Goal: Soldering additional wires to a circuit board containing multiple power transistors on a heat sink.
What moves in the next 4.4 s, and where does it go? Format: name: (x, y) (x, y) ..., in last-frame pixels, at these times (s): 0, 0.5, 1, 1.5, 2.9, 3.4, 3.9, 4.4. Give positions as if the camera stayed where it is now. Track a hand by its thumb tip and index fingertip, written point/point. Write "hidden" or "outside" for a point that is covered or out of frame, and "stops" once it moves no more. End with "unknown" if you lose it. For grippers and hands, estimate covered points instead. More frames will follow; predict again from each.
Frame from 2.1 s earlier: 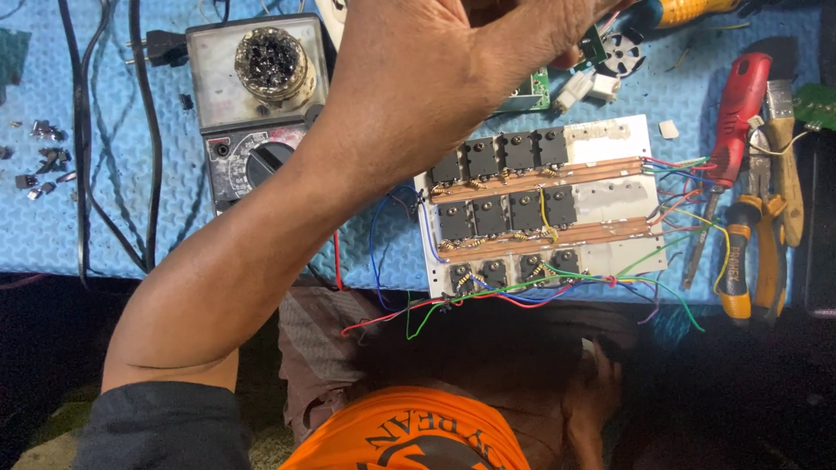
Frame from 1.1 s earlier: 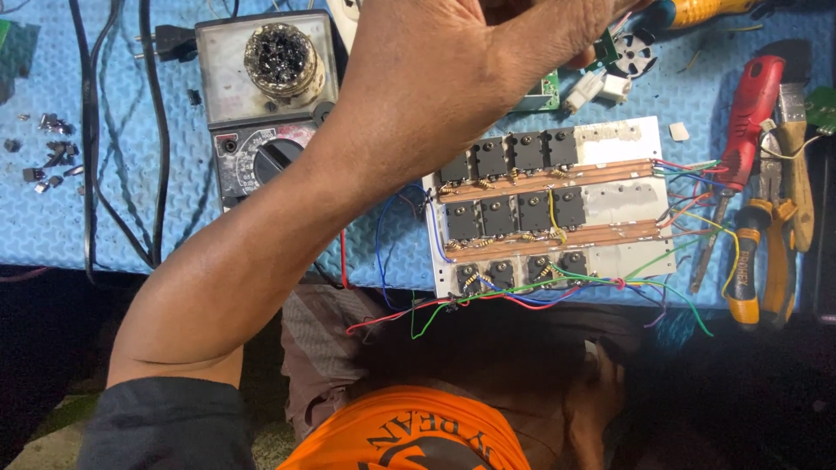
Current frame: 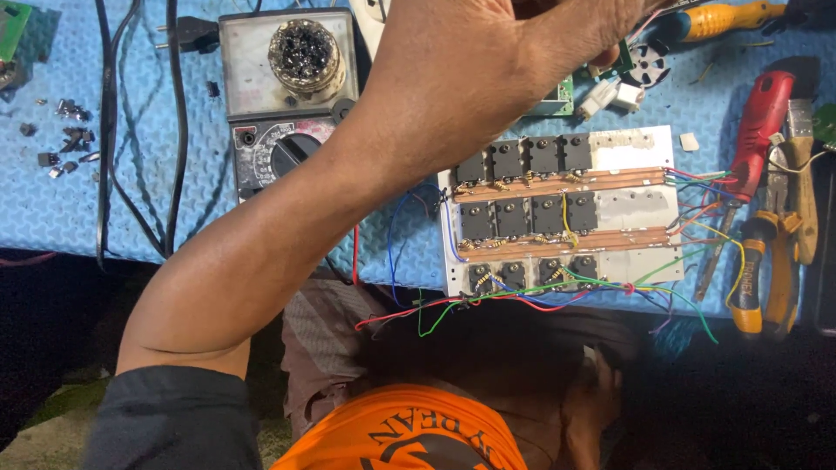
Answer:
small steel cutter blade: hidden hidden hidden hidden (597, 380) (578, 377) (571, 366) (593, 358)
left hand: outside/(588, 55) outside/(614, 29) outside outside (476, 323)/(495, 128) (462, 315)/(487, 134) (458, 332)/(462, 198) (476, 332)/(455, 239)
right hand: (592, 362)/(598, 349) (592, 362)/(598, 349) (592, 363)/(596, 349) (594, 362)/(599, 350) (592, 385)/(580, 379) (561, 385)/(555, 368) (588, 360)/(590, 351) (614, 356)/(625, 349)

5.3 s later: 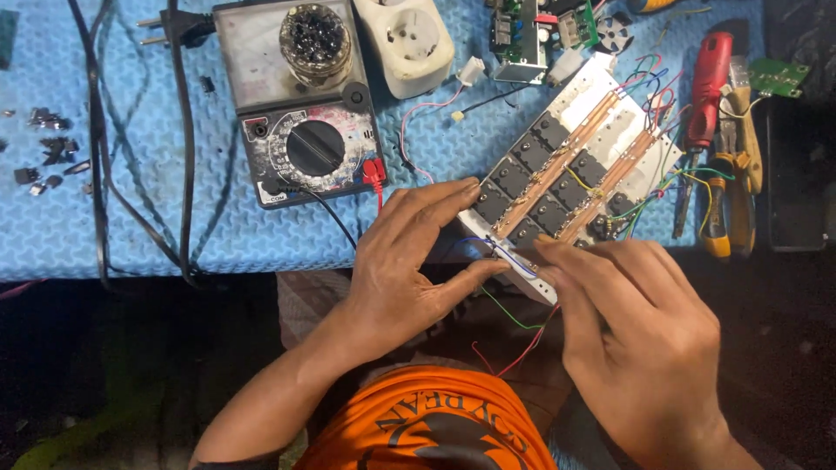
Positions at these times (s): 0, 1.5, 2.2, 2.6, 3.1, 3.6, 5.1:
right hand: (555, 264)/(545, 253) (545, 247)/(521, 232) (555, 242)/(518, 227) (577, 246)/(519, 223) (576, 246)/(521, 231) (568, 247)/(523, 236) (569, 240)/(528, 229)

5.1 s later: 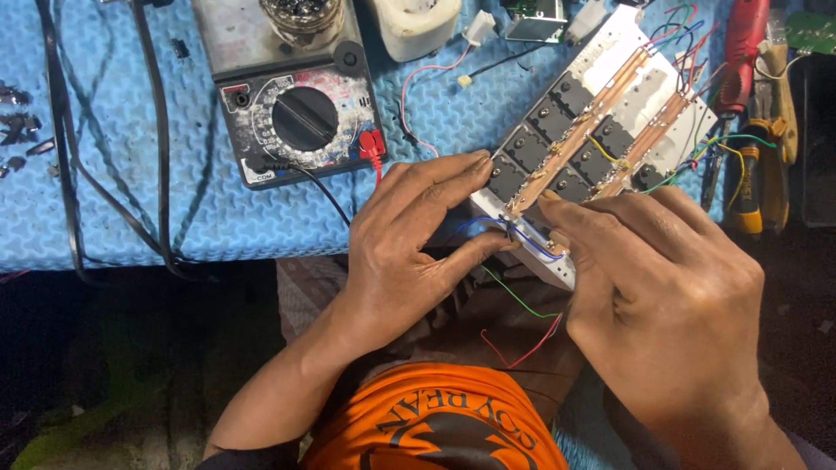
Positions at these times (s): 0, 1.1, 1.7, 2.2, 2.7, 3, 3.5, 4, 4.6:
small steel cutter blade: hidden hidden (558, 264) (568, 256) (539, 245) (534, 240) (538, 239) (529, 237) (527, 234)
left hand: (512, 238)/(488, 170) (512, 239)/(487, 172) (517, 243)/(488, 168) (524, 267)/(500, 166) (520, 239)/(508, 215) (513, 234)/(511, 219) (513, 227)/(509, 212) (508, 230)/(509, 226) (511, 235)/(512, 224)
right hand: (593, 219)/(547, 208) (599, 229)/(536, 212) (583, 237)/(593, 234) (599, 275)/(588, 263) (562, 277)/(549, 264) (549, 274)/(544, 256) (560, 270)/(552, 258) (542, 267)/(537, 256) (539, 260)/(535, 252)

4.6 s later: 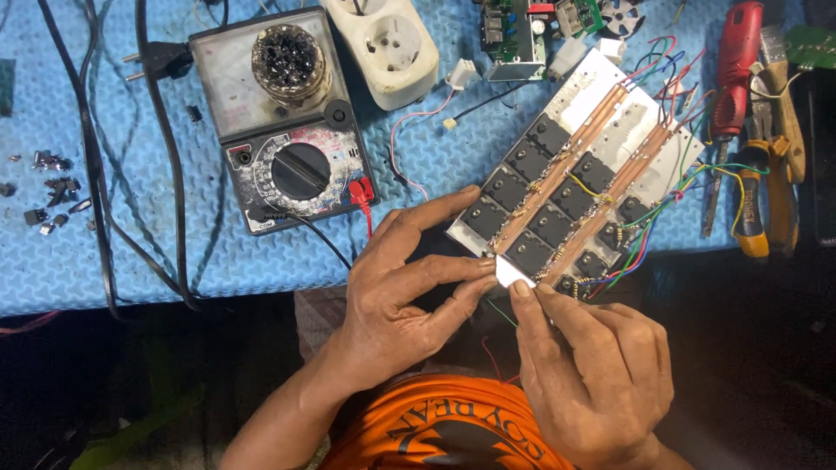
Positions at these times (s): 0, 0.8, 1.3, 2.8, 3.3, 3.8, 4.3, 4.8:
small steel cutter blade: (511, 273) (510, 271) (511, 272) (512, 273) (512, 273) (541, 280) (559, 282) (612, 303)
left hand: (493, 275)/(491, 267) (492, 269)/(494, 267) (492, 272)/(491, 273) (495, 275)/(490, 272) (496, 275)/(491, 271) (496, 274)/(490, 268) (483, 269)/(503, 271) (473, 299)/(498, 280)
right hand: (522, 297)/(518, 291) (517, 291)/(520, 292) (524, 309)/(516, 292) (518, 297)/(523, 296) (524, 307)/(519, 292) (570, 298)/(561, 299) (586, 281)/(578, 305) (638, 300)/(633, 322)

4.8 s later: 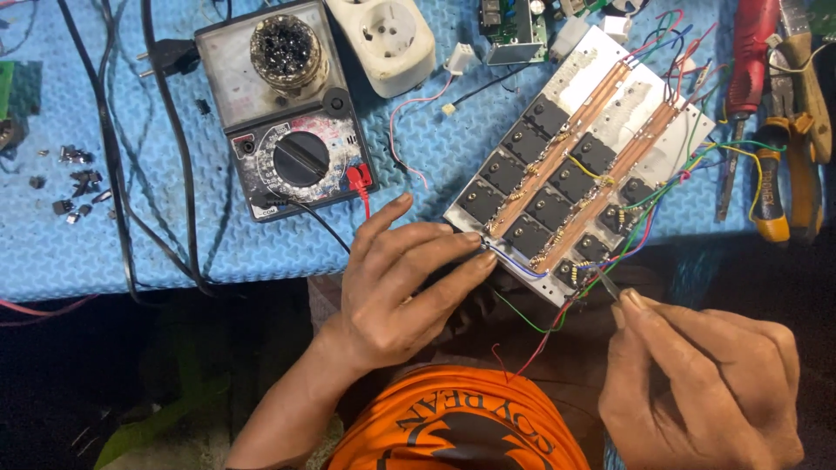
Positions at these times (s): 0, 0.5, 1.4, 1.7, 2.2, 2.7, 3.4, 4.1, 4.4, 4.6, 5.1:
small steel cutter blade: (610, 286) (632, 302) (641, 324) (635, 320) (635, 320) (639, 322) (638, 322) (496, 354) (485, 323) (478, 320) (477, 333)
left hand: (464, 280)/(490, 261) (485, 263)/(488, 264) (472, 265)/(466, 252) (463, 280)/(473, 266) (477, 263)/(467, 258) (465, 269)/(472, 273) (476, 278)/(485, 256) (477, 266)/(479, 254) (474, 261)/(474, 258) (467, 259)/(467, 258) (468, 265)/(467, 255)
right hand: (637, 283)/(630, 305) (658, 307)/(654, 328) (665, 329)/(668, 346) (660, 327)/(662, 346) (663, 323)/(662, 345) (664, 326)/(666, 346) (668, 331)/(666, 346) (561, 371)/(523, 360) (531, 337)/(510, 340) (524, 334)/(499, 330) (515, 346)/(502, 344)

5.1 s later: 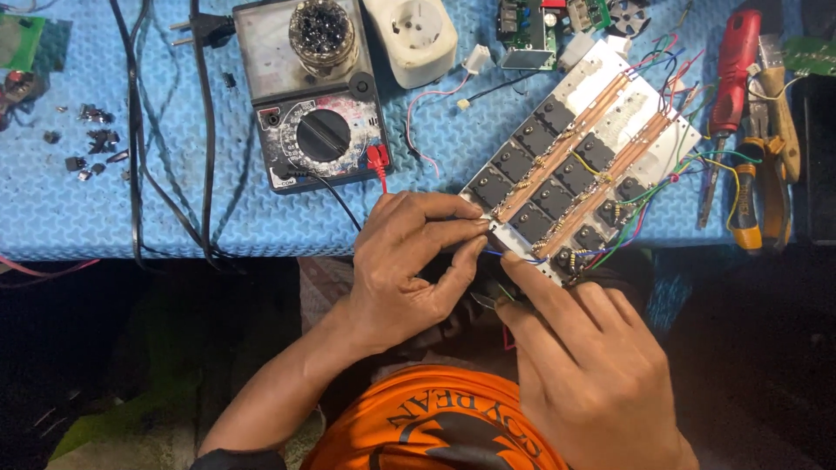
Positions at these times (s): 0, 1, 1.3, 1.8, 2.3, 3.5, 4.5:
small steel cutter blade: (486, 300) (510, 232) (530, 253) (533, 256) (508, 241) stops
left hand: (482, 236)/(481, 227) (502, 240)/(490, 227) (499, 245)/(498, 228) (501, 261)/(491, 261) (484, 279)/(479, 261) (489, 242)/(497, 235) (488, 243)/(499, 237)
right hand: (523, 312)/(509, 312) (523, 274)/(522, 256) (548, 280)/(547, 268) (555, 273)/(546, 273) (526, 262)/(518, 253) (523, 252)/(516, 247) (520, 253)/(515, 249)

